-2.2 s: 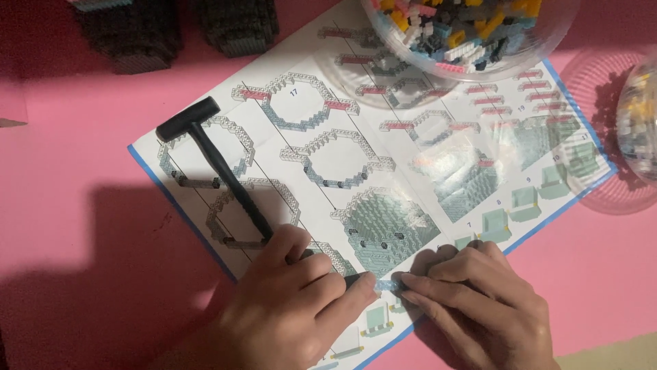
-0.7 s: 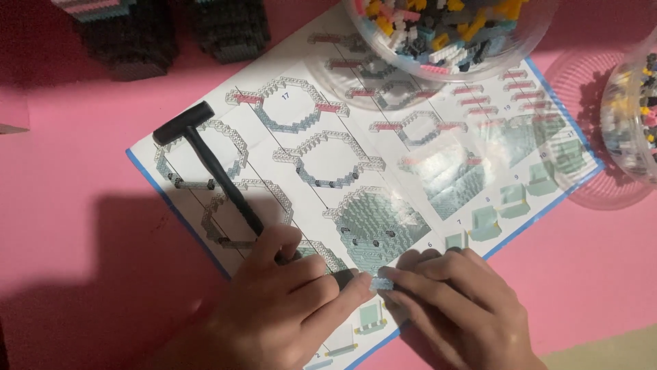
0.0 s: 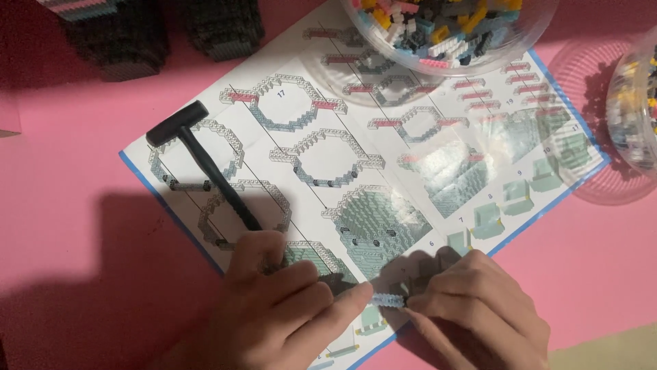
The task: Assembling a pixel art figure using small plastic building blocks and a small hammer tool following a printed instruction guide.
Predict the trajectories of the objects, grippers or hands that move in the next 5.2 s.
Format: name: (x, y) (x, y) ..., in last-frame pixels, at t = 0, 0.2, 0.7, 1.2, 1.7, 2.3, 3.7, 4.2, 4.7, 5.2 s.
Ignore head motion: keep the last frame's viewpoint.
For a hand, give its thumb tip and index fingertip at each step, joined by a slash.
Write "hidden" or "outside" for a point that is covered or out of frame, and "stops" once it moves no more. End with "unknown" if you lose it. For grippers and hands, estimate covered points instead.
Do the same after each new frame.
long light blue brick: (387, 300) (384, 305) (382, 301) (381, 297) (386, 290) (366, 274) (367, 270) (371, 279) stops
tiny black brick: (406, 301) (406, 309) (405, 301) hidden hidden (368, 254) hidden hidden hidden hidden
left hand: (358, 284)/(359, 288) (349, 300)/(357, 289) (355, 294)/(358, 287) (351, 291)/(359, 289) (373, 287)/(375, 275) (385, 294)/(334, 300) (347, 270)/(339, 280) (335, 285)/(333, 292) (341, 275)/(331, 289) (348, 273)/(335, 287)
right hand: (389, 308)/(409, 304) (387, 312)/(412, 313) (377, 305)/(382, 301) (394, 301)/(403, 286) (401, 306)/(400, 277) outside (599, 248)/(606, 236) (407, 289)/(393, 269) (401, 285)/(399, 264) (402, 299)/(398, 265)

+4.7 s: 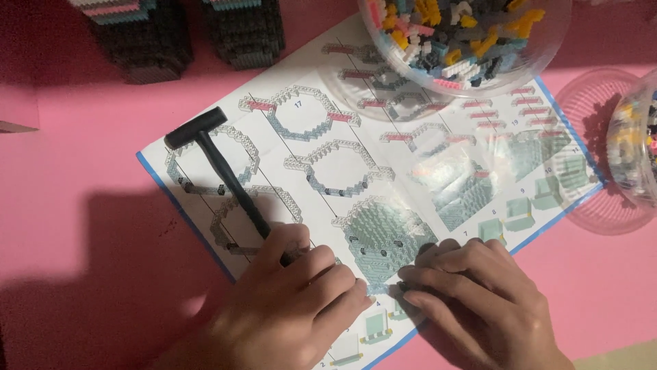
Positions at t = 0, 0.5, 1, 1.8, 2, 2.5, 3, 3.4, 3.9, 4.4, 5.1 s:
tiny black brick: (398, 290) (405, 287) (390, 291) (389, 290) (388, 289) hidden hidden hidden (385, 279) hidden hidden
left hand: (354, 287)/(342, 301) (360, 285)/(346, 298) (354, 288)/(358, 287) (354, 287)/(353, 288) (363, 285)/(354, 286) (357, 281)/(356, 289) (362, 285)/(354, 293) (370, 290)/(367, 281) (362, 314)/(355, 287) (368, 302)/(367, 283) (365, 295)/(392, 274)
right hand: (409, 298)/(407, 277) (410, 313)/(406, 279) (398, 297)/(391, 285) (398, 297)/(395, 287) (400, 295)/(396, 287) (411, 290)/(403, 292) (390, 309)/(391, 288) (381, 322)/(386, 286) (379, 336)/(388, 282) (386, 324)/(388, 288) (399, 313)/(398, 292)

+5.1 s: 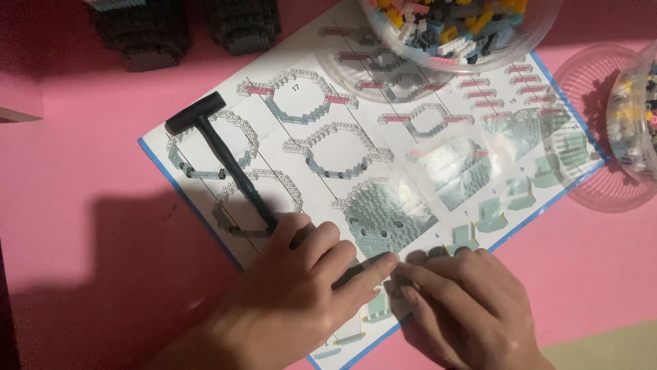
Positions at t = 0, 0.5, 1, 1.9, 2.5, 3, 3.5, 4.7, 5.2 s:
long light blue brick: (377, 270) (377, 269) (390, 275) (384, 269) (387, 265) (380, 266) (378, 262) (379, 258) (372, 254)
tiny black brick: hidden (385, 264) (405, 277) (398, 270) (401, 265) (397, 267) (395, 264) hidden (394, 259)
short light blue brick: hidden hidden hidden hidden (422, 261) (420, 255) (400, 260) hidden (393, 253)
left hand: (368, 277)/(394, 256) (365, 285)/(359, 281) (387, 269)/(367, 269) (352, 265)/(359, 261) (377, 261)/(373, 255) (383, 276)/(383, 265) (381, 278)/(379, 262) (380, 268)/(399, 254) (383, 260)/(383, 253)
right hand: (402, 292)/(400, 272) (387, 286)/(393, 263) (514, 33)/(522, 38) outside (430, 270)/(428, 250) (435, 267)/(431, 242) (415, 266)/(406, 251) (409, 261)/(414, 256) (408, 262)/(412, 254)

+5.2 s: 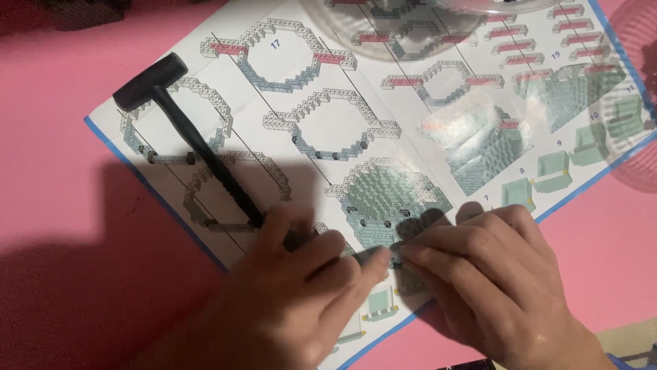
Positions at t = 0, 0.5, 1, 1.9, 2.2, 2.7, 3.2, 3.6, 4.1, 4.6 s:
tiny black brick: (396, 261) hidden hidden (395, 264) (392, 268) (390, 274) (391, 273) (387, 275) (388, 272) (396, 306)
short light blue brick: (396, 250) hidden hidden (403, 264) (404, 266) (405, 271) (405, 275) (407, 274) (404, 273) (445, 296)
left hand: (383, 262)/(384, 254) (383, 277)/(402, 255) (384, 274)/(393, 255) (367, 250)/(382, 241) (363, 257)/(387, 238) (390, 277)/(385, 242) (382, 254)/(383, 242) (386, 265)/(378, 249) (372, 251)/(374, 254) (389, 317)/(371, 306)
right hand: (414, 263)/(418, 253) (407, 263)/(420, 255) (411, 259)/(415, 248) (430, 284)/(401, 253) (430, 305)/(419, 268) (418, 299)/(410, 269) (412, 291)/(401, 262) (421, 311)/(433, 250) (412, 292)/(423, 274) (449, 312)/(452, 297)

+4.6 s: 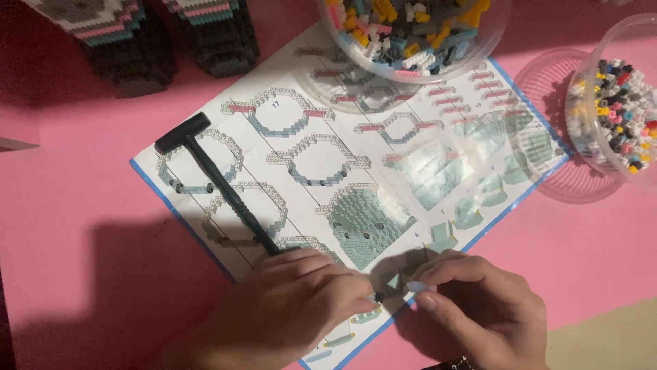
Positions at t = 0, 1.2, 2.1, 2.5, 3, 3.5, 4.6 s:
long light blue brick: hidden (375, 290) (370, 291) (371, 290) hidden hidden (350, 328)
tiny black brick: (378, 297) (376, 294) (373, 296) (374, 295) hidden hidden (369, 320)
short light blue brick: (416, 287) (382, 285) (374, 286) (371, 286) (373, 296) (376, 293) (377, 321)
left hand: (373, 307)/(357, 299) (368, 293)/(343, 337) (366, 291)/(329, 339) (365, 292)/(329, 337) (367, 293)/(344, 336) (367, 299)/(366, 327) (361, 322)/(370, 312)
right hand: (419, 298)/(420, 286) (396, 282)/(390, 289) (389, 283)/(380, 292) (388, 286)/(380, 297) (388, 300)/(380, 309) (392, 300)/(387, 303) (388, 334)/(382, 319)

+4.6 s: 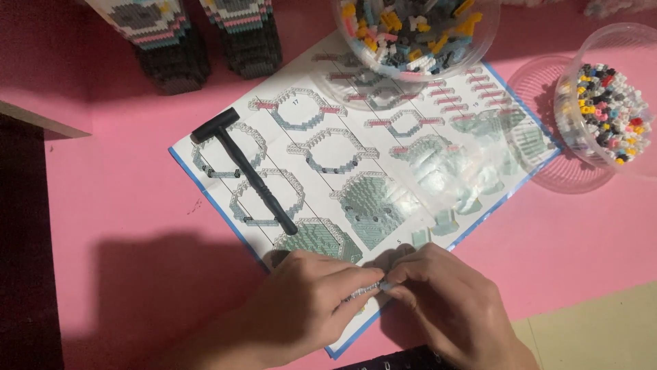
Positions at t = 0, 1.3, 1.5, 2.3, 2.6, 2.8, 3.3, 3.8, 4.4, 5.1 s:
long light blue brick: (361, 293) (372, 295) (365, 260) (375, 266) (378, 268) (378, 252) (373, 246) (376, 248) stops
tiny black brick: (340, 304) (358, 302) (358, 251) (367, 272) (365, 254) (358, 242) (359, 230) hidden hidden hidden
tiny black brick: (379, 286) (387, 289) (389, 289) (394, 288) (396, 287) (399, 262) (394, 262) (390, 263) (385, 259) (384, 259)
short light blue brick: (386, 286) (392, 291) (416, 262) (403, 249) (403, 249) (403, 249) (403, 249) (400, 252) (397, 255) (393, 258)
left hand: (371, 291)/(379, 281) (368, 295)/(384, 280) (376, 267)/(360, 266) (385, 282)/(380, 270) (387, 284)/(373, 310) (387, 267)/(348, 244) (374, 281)/(373, 232) (384, 264)/(364, 220) (382, 241)/(369, 224) (385, 242)/(369, 224)
right hand: (396, 294)/(390, 284) (395, 292)/(395, 289) (422, 272)/(419, 260) (410, 279)/(416, 242) (390, 294)/(398, 268) (393, 274)/(399, 257) (378, 283)/(380, 247) (414, 289)/(407, 240) (412, 267)/(396, 245) (404, 266)/(388, 246)

